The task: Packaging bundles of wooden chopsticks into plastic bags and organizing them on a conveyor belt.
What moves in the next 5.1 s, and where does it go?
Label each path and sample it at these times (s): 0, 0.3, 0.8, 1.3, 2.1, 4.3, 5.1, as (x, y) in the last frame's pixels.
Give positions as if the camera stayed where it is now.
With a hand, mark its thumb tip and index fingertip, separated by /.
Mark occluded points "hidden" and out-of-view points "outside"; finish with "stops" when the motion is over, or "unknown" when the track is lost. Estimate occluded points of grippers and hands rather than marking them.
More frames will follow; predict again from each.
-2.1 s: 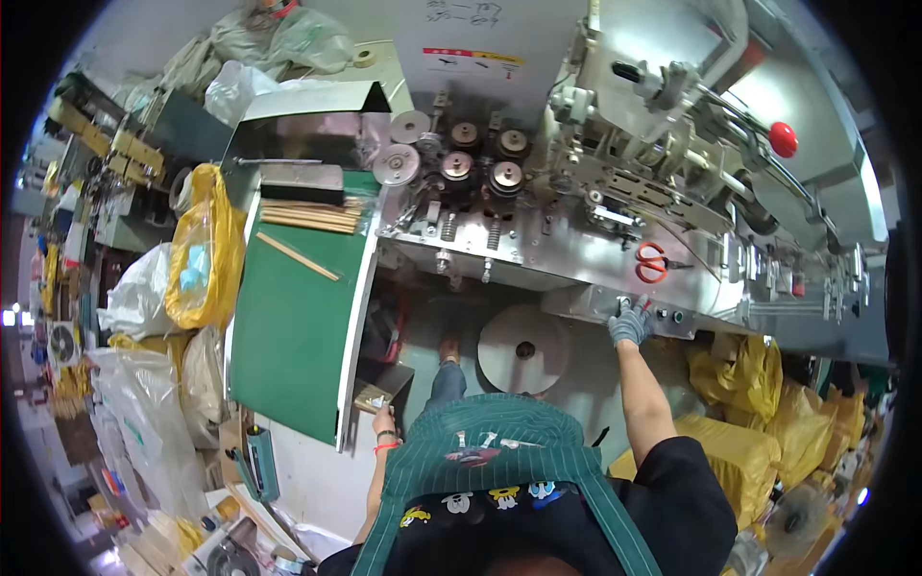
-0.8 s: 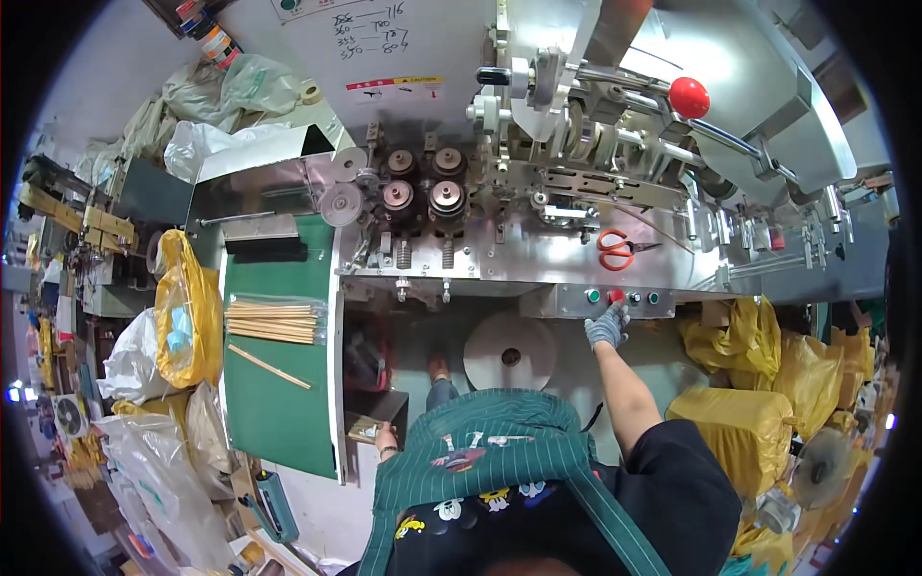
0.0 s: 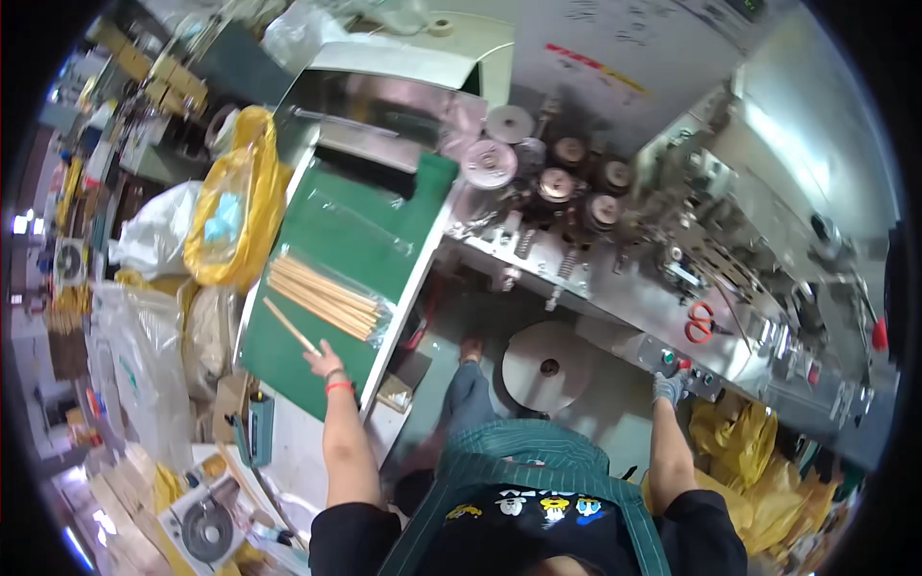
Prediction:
empty clear plastic wrappers: (357, 220) (357, 220) (357, 220) (357, 220) (343, 240) (185, 290) hidden
left hand: (322, 339)/(306, 351) (322, 360)/(302, 362) (325, 350)/(317, 357) (317, 332)/(305, 335) (347, 260)/(342, 266) (217, 265)/(214, 257) (231, 307)/(222, 307)
right hand: (648, 377)/(677, 365) (446, 326)/(442, 292) (361, 287)/(361, 282) (344, 292)/(352, 287) (370, 249)/(382, 245) (389, 244)/(385, 237) (360, 307)/(355, 292)

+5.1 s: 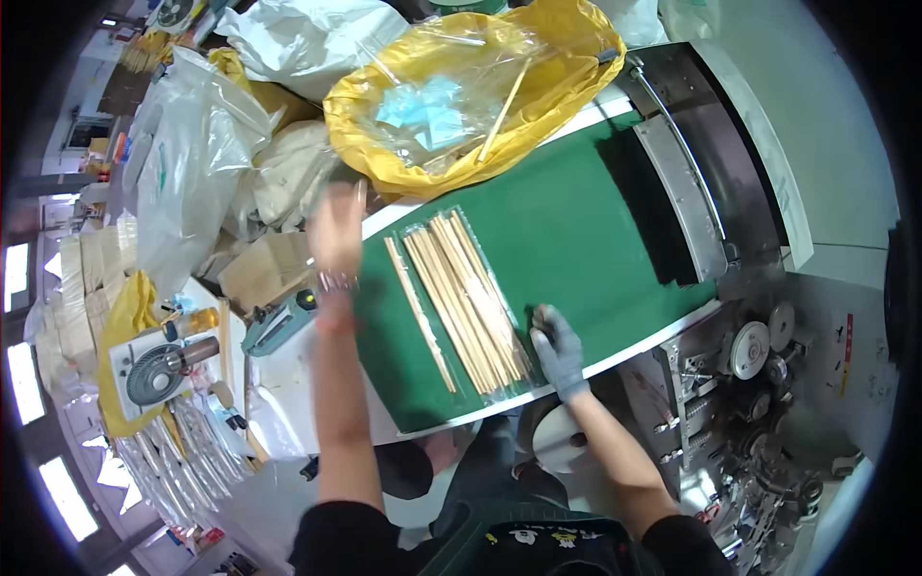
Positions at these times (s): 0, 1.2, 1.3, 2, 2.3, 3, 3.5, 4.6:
bundle of wrapped chopsticks: (467, 302) (542, 469) (544, 467) (543, 468) (551, 478) (582, 529) (566, 367) (557, 289)
clear plastic bag of chopsticks: hidden (574, 279) (574, 279) (567, 264) (560, 336) outside (410, 343) (390, 370)
left hand: (363, 216)/(347, 204) (586, 313)/(575, 299) (587, 306)/(576, 292) (577, 275)/(571, 269) (542, 339)/(540, 337) outside (394, 387)/(385, 382) (330, 385)/(329, 370)
right hand: (526, 337)/(530, 314) (511, 499)/(526, 481) (511, 497)/(524, 480) (511, 496)/(518, 482) (521, 505)/(525, 492) (551, 533)/(556, 520) (552, 401)/(564, 374) (410, 302)/(403, 284)

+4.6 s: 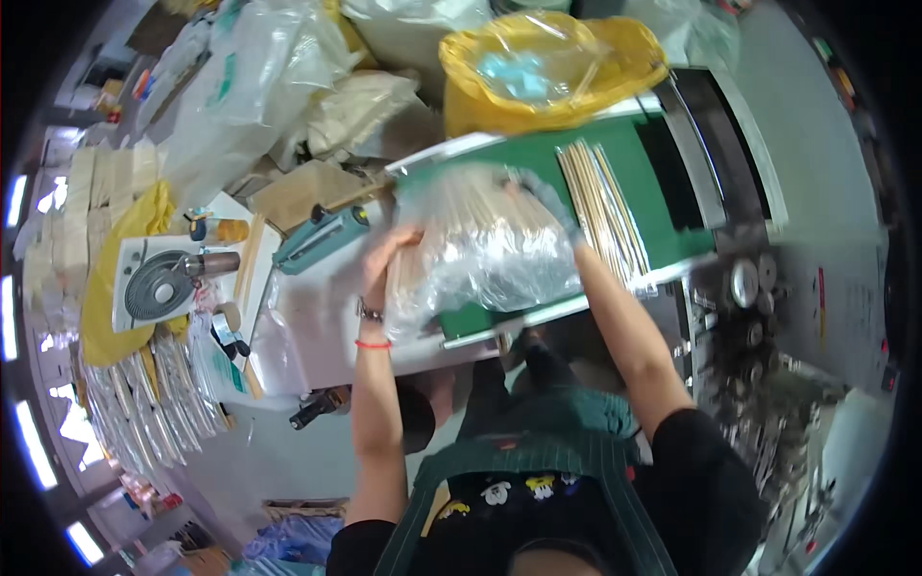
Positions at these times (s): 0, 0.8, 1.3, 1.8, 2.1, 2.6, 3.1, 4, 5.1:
bundle of wrapped chopsticks: (605, 216) (605, 216) (605, 216) (587, 212) (594, 209) (568, 211) (582, 216) stops
clear plastic bag of chopsticks: (478, 248) (482, 211) (479, 214) (472, 222) (473, 224) (466, 220) (472, 220) (478, 225) (474, 228)
left hand: (411, 261)/(416, 244) (509, 274)/(507, 276) (504, 283)/(500, 282) (510, 311)/(504, 309) (522, 320)/(513, 316) (496, 291)/(494, 295) (502, 286)/(502, 295) (492, 321)/(485, 314) (480, 316)/(478, 311)
right hand: (514, 187)/(502, 180) (530, 299)/(527, 300) (506, 302)/(511, 306) (577, 248)/(600, 210) (593, 238)/(604, 197) (570, 243)/(581, 204) (512, 310)/(511, 309) (506, 314)/(505, 317) (502, 313)/(505, 315)

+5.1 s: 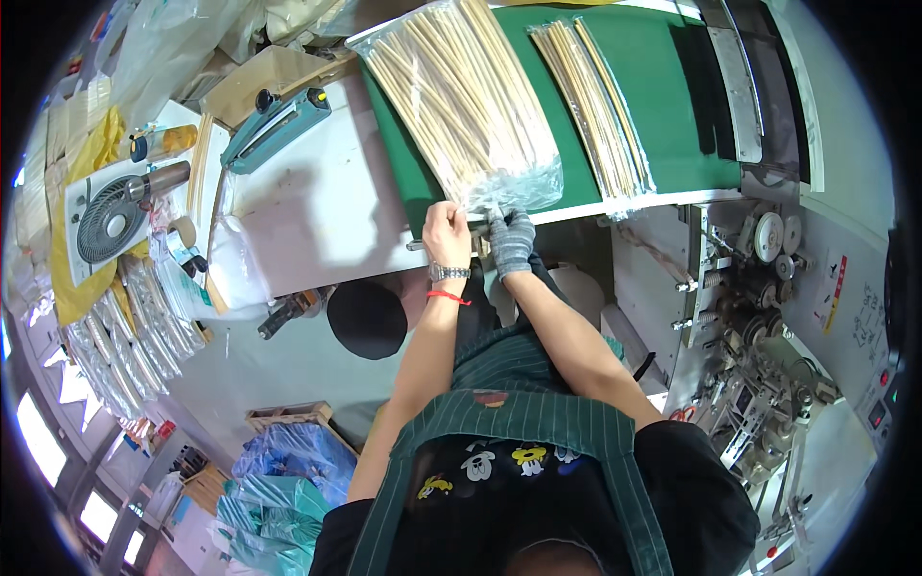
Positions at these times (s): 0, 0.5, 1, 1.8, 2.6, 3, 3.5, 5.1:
bundle of wrapped chopsticks: (595, 112) (595, 112) (601, 108) (540, 249) (551, 243) (538, 229) (533, 239) hidden
clear plastic bag of chopsticks: (461, 109) (471, 103) (468, 103) (476, 96) (472, 96) (471, 98) (476, 98) (460, 116)
left hand: (462, 215)/(459, 208) (473, 203)/(471, 197) (485, 210)/(476, 197) (488, 184)/(487, 184) (473, 177)/(474, 176) (462, 185)/(463, 184) (456, 207)/(463, 194) (465, 238)/(464, 226)
right hand: (489, 212)/(492, 215) (506, 205)/(509, 206) (600, 131)/(622, 101) (549, 270)/(554, 247) (564, 255)/(559, 232) (552, 244)/(547, 223) (535, 251)/(526, 232) (476, 237)/(486, 227)

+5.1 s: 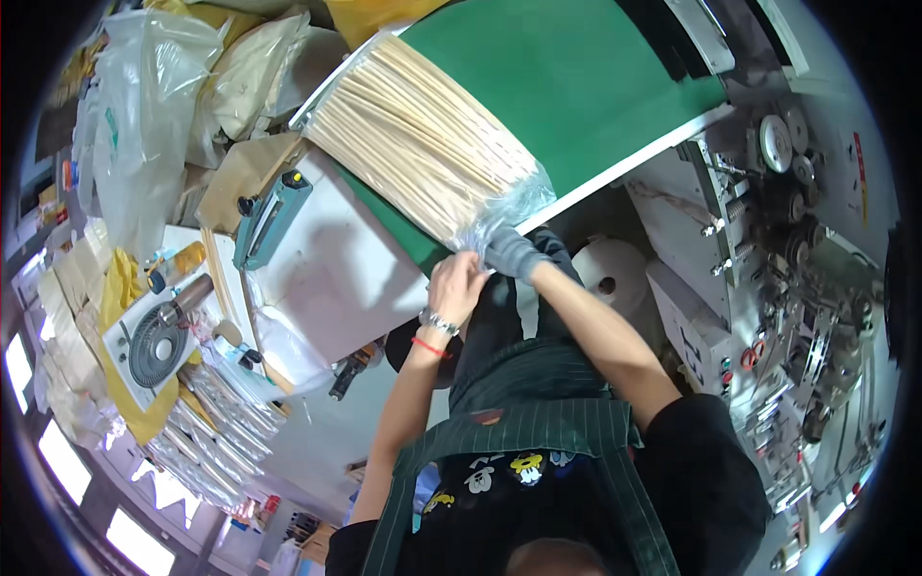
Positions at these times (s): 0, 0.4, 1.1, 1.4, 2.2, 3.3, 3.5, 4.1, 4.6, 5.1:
clear plastic bag of chopsticks: (425, 147) (424, 145) (575, 338) (564, 279) (543, 210) (559, 138) (562, 81) hidden hidden hidden
cloudy bag of chopsticks with handwriting: hidden hidden hidden hidden (581, 76) (631, 270) (633, 286) (634, 287) (662, 266) (451, 119)
left hand: (476, 263)/(471, 253) (454, 247)/(453, 251) (543, 404)/(550, 395) (527, 338)/(532, 322) (538, 235)/(540, 223) (545, 126)/(548, 120) (539, 71)/(541, 73) (611, 193)/(605, 183) (464, 212)/(431, 174) (476, 259)/(451, 236)
right hand: (490, 255)/(496, 240) (534, 202)/(542, 191) (599, 385)/(582, 358) (596, 328)/(582, 304) (584, 113)/(587, 107) (647, 301)/(644, 293) (650, 320)/(643, 319) (647, 327)/(652, 322) (627, 317)/(627, 300) (502, 223)/(505, 223)

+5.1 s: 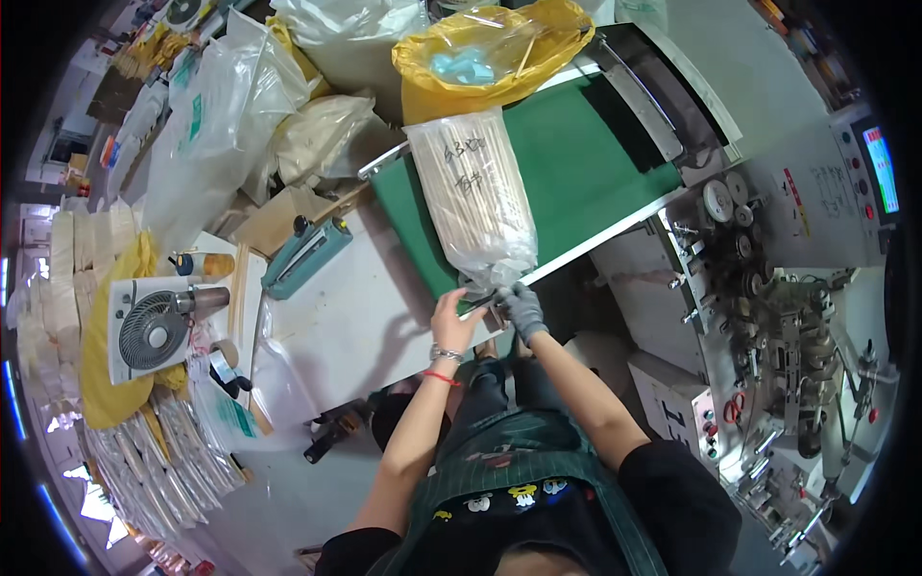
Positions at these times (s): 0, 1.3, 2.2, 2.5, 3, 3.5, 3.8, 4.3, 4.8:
cloudy bag of chopsticks with handwriting: (475, 199) (484, 183) (494, 137) (492, 146) (492, 156) (479, 145) (494, 162) (514, 157) (505, 151)
left hand: (482, 309)/(464, 287) (511, 237)/(501, 238) (463, 119)/(455, 117) (475, 124)/(463, 134) (439, 149)/(424, 132) (485, 189)/(484, 184) (453, 191)/(446, 188) (469, 212)/(480, 211) (477, 207)/(468, 194)
right hand: (504, 286)/(505, 289) (526, 249)/(525, 245) (505, 117)/(515, 115) (502, 142)/(507, 133) (543, 121)/(547, 116) (526, 151)/(506, 131) (550, 145)/(555, 132) (545, 153)/(543, 146) (500, 147)/(497, 133)

